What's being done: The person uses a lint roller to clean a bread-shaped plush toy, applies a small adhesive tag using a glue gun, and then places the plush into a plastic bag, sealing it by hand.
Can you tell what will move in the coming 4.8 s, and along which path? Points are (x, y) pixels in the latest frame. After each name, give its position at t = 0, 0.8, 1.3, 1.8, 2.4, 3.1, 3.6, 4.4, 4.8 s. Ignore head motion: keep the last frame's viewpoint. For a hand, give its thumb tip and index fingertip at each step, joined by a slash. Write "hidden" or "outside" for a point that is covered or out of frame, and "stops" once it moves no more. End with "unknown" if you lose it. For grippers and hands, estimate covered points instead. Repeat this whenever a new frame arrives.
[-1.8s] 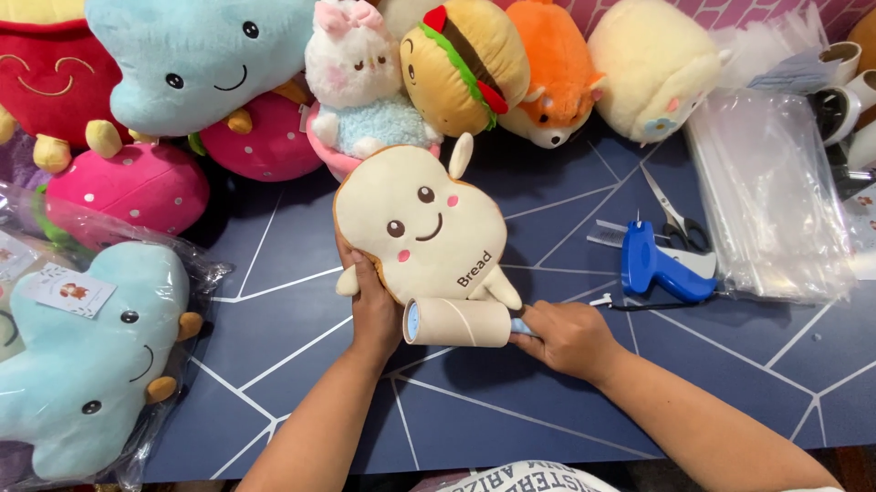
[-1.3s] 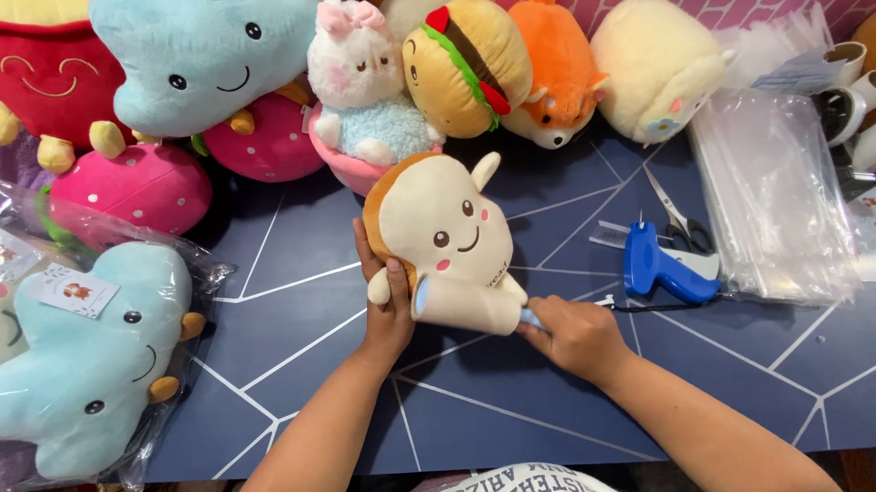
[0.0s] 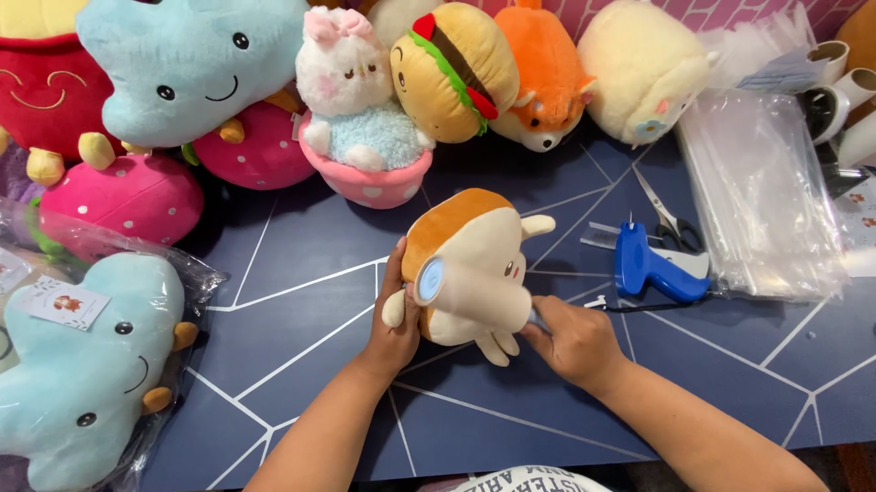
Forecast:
bread-shaped plush toy: (463, 262) (427, 258) (412, 250) (414, 231) (447, 256) (468, 257) (457, 254) (431, 256) (422, 256)
lint roller with blue handle: (486, 301) (482, 301) (480, 308) (463, 321) (513, 256) (482, 308) (471, 305) (484, 289) (515, 256)
left hand: (410, 284)/(399, 237) (350, 255)/(369, 235) (343, 257)/(359, 236) (335, 257)/(339, 227) (394, 276)/(372, 232) (411, 306)/(402, 239) (391, 271)/(379, 231) (357, 250)/(371, 228) (347, 265)/(363, 245)
right hand: (517, 325)/(531, 308) (517, 326)/(525, 311) (515, 329)/(522, 317) (498, 334)/(513, 321) (533, 294)/(546, 286) (512, 329)/(530, 311) (506, 325)/(519, 311) (515, 321)/(528, 306) (542, 299)/(549, 292)

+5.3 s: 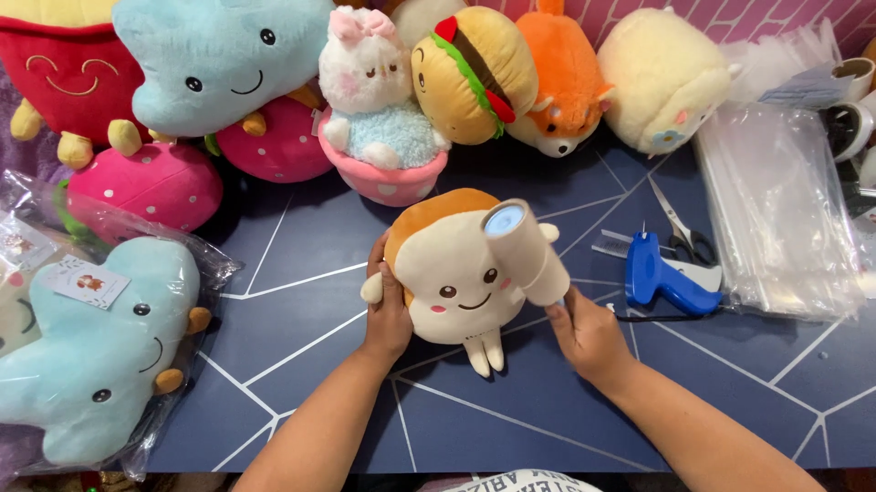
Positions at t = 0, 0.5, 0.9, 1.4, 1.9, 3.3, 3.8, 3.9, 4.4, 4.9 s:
bread-shaped plush toy: (453, 269) (469, 262) (459, 264) (453, 256) (443, 249) (427, 250) (464, 261) (469, 263) (470, 265) (452, 248)
lint roller with blue handle: (531, 262) (499, 307) (518, 281) (478, 311) (472, 319) (506, 292) (532, 262) (549, 243) (530, 264) (470, 318)
left hand: (379, 267)/(389, 234) (408, 283)/(406, 242) (408, 280)/(401, 236) (399, 270)/(387, 228) (371, 252)/(372, 221) (346, 244)/(360, 222) (405, 273)/(401, 234) (411, 277)/(409, 236) (416, 284)/(408, 242) (387, 258)/(383, 224)
right hand: (551, 308)/(550, 299) (525, 332)/(538, 323) (531, 317)/(540, 306) (510, 333)/(523, 319) (513, 335)/(524, 321) (537, 318)/(544, 312) (553, 298)/(554, 299) (561, 292)/(560, 286) (549, 312)/(564, 304) (509, 341)/(523, 325)

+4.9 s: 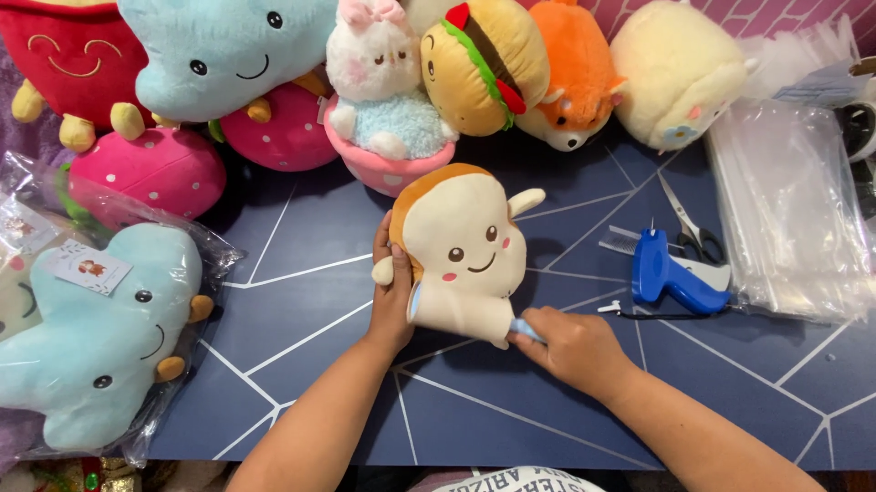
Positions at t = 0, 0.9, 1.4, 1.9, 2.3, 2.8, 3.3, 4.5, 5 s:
bread-shaped plush toy: (458, 242) (440, 246) (436, 241) (448, 245) (459, 256) (465, 256) (468, 257) (424, 276) (412, 294)
lint roller with blue handle: (475, 313) (510, 274) (509, 279) (496, 291) (518, 276) (497, 296) (493, 290) (494, 252) (476, 273)
left hand: (392, 250)/(388, 216) (371, 231)/(382, 216) (368, 229)/(378, 214) (371, 239)/(381, 215) (391, 248)/(401, 218) (396, 253)/(402, 220) (398, 253)/(402, 219) (387, 283)/(367, 224) (323, 304)/(362, 252)
right hand: (514, 337)/(528, 321) (541, 310)/(553, 304) (539, 314)/(552, 306) (527, 315)/(537, 306) (539, 311)/(549, 303) (528, 322)/(538, 309) (523, 322)/(534, 303) (518, 301)/(526, 281) (511, 314)/(512, 294)

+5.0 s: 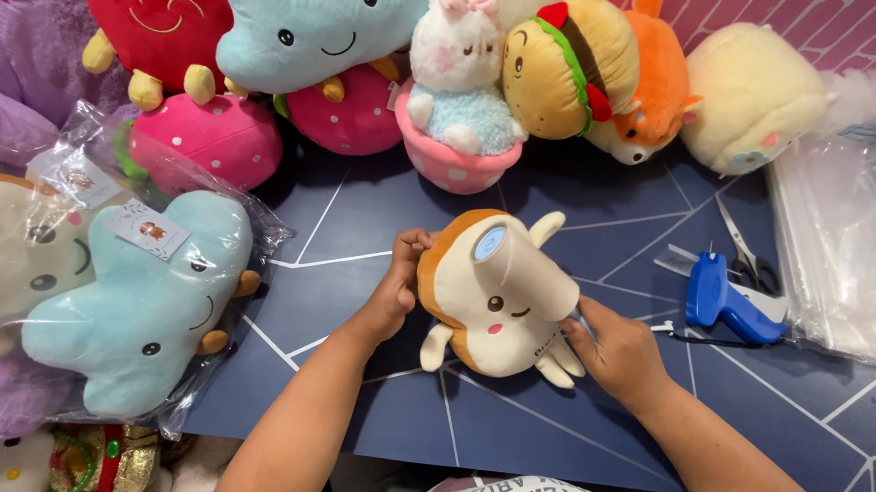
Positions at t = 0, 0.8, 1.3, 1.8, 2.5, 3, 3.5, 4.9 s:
bread-shaped plush toy: (487, 294) (473, 294) (467, 303) (471, 302) (521, 306) (524, 317) (530, 322) (523, 341)
lint roller with blue handle: (535, 279) (538, 272) (622, 221) (596, 235) (600, 243) stops
left hand: (402, 295)/(432, 245) (422, 273)/(431, 215) (415, 261)/(431, 219) (440, 289)/(426, 222) (492, 271)/(481, 229) (475, 262)/(474, 248) (491, 275)/(492, 236) (484, 300)/(491, 247)
right hand: (571, 325)/(568, 304) (570, 325)/(577, 305) (635, 280)/(645, 287) (608, 272)/(620, 276) (818, 261)/(820, 251) (812, 212)/(817, 204) outside/(848, 131) outside

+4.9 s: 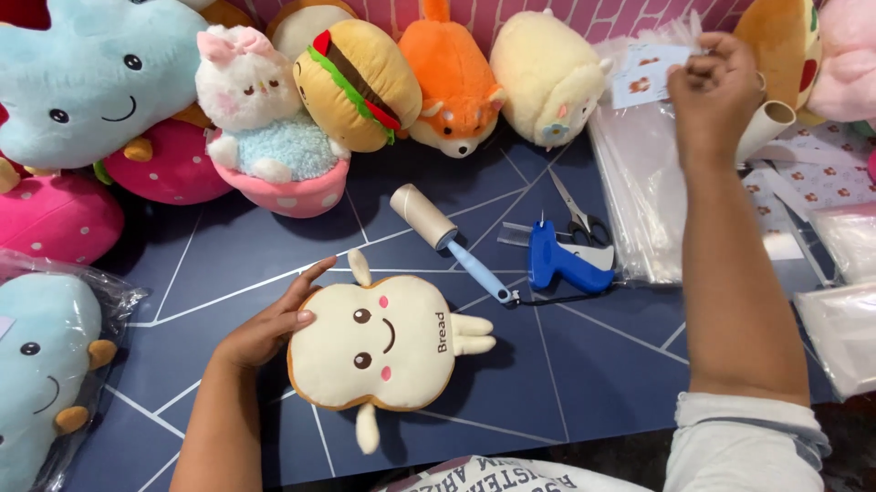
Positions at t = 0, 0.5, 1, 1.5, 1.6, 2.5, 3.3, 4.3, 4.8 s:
bread-shaped plush toy: (372, 343) (366, 356) (365, 361) (366, 354) (368, 354) (369, 365) (369, 360) (369, 357) (388, 370)
blue tagging gun: (563, 261) (563, 261) (563, 261) (563, 261) (563, 261) (563, 261) (563, 261) (552, 243) (471, 315)
small printed paper tag: (649, 74) (653, 96) (657, 78) (697, 25) (672, 24) (351, 296) (359, 284) (360, 284) (381, 296)
left hand: (311, 316)/(335, 262) (348, 301)/(358, 285) (343, 307)/(358, 293) (343, 298)/(362, 296) (343, 300)/(366, 294) (345, 299)/(347, 284) (347, 292)/(343, 282) (342, 287)/(333, 284) (365, 308)/(359, 290)
right hand: (673, 72)/(700, 42) (674, 88)/(680, 64) (686, 65)/(662, 68) (726, 31)/(712, 14) (705, 32)/(699, 2) (338, 280)/(331, 269) (361, 237)/(360, 222) (560, 271)/(563, 219) (453, 333)/(440, 297)

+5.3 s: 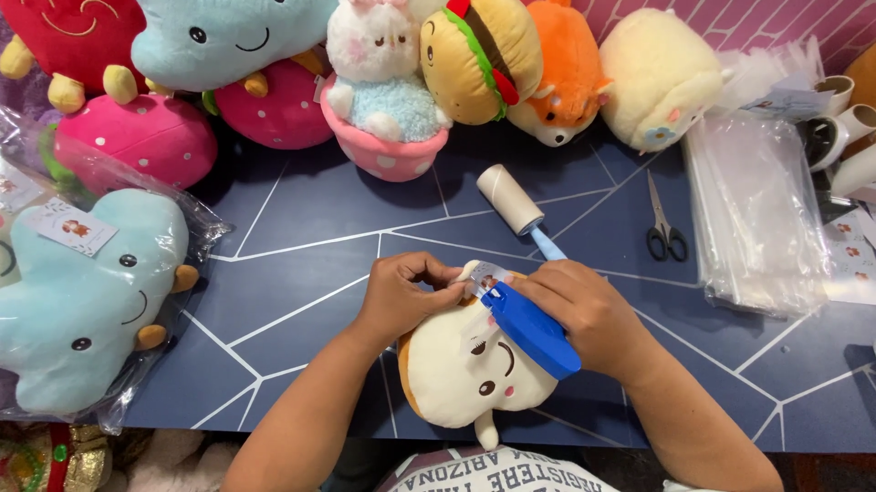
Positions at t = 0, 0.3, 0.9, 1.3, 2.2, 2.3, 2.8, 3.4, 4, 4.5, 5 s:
bread-shaped plush toy: (472, 358) (473, 358) (474, 357) (474, 358) (472, 358) (473, 357) (470, 356) (466, 353) (467, 345) (460, 336) (458, 334)
blue tagging gun: (531, 329) (532, 327) (522, 329) (518, 323) (516, 323) (517, 323) (515, 319) (530, 316) (592, 272) (643, 224) (634, 222)
small printed paper tag: (486, 280) (488, 279) (486, 276) hidden hidden hidden hidden (473, 277) (471, 278) (456, 263) (437, 253)
left hand: (468, 289)/(458, 275) (467, 288)/(460, 273) (470, 289)/(470, 279) (475, 293)/(473, 284) (476, 292)/(473, 285) (476, 292)/(473, 285) (468, 286)/(461, 268) (455, 278)/(455, 259) (451, 275)/(450, 270) (439, 260)/(448, 239) (441, 266)/(449, 238)
right hand: (519, 309)/(506, 281) (522, 307)/(506, 279) (511, 318)/(506, 279) (507, 315)/(505, 272) (516, 298)/(519, 293) (516, 297)/(518, 293) (505, 293)/(503, 282) (519, 319)/(511, 278) (569, 263)/(573, 249) (643, 244)/(670, 217) (634, 233)/(654, 216)

